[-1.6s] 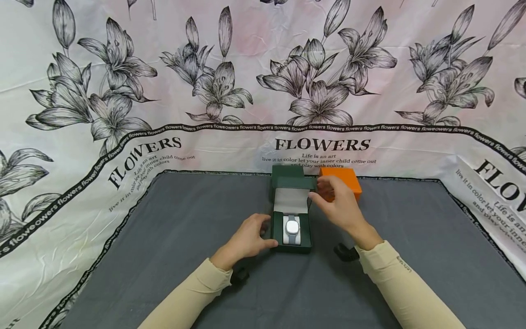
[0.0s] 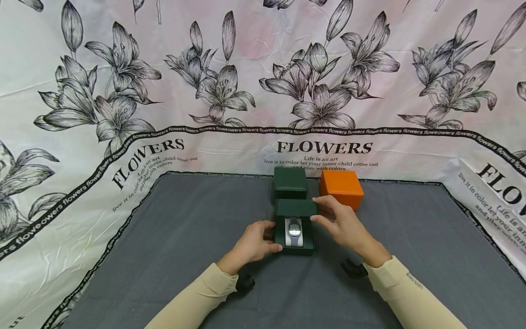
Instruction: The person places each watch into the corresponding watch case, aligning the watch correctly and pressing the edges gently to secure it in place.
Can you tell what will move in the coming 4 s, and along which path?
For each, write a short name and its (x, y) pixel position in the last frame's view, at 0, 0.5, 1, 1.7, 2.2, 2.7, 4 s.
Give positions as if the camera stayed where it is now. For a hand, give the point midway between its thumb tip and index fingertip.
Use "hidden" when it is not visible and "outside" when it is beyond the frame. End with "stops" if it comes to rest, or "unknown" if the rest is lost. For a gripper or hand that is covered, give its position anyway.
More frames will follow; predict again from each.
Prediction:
dark green watch case: (294, 228) (294, 228) (294, 228) (294, 228) (288, 227) (260, 213) (238, 183)
left hand: (282, 234) (283, 234) (285, 235) (284, 232) (277, 229) (253, 215) (234, 186)
right hand: (316, 209) (315, 227) (315, 239) (314, 233) (304, 231) (278, 216) (254, 185)

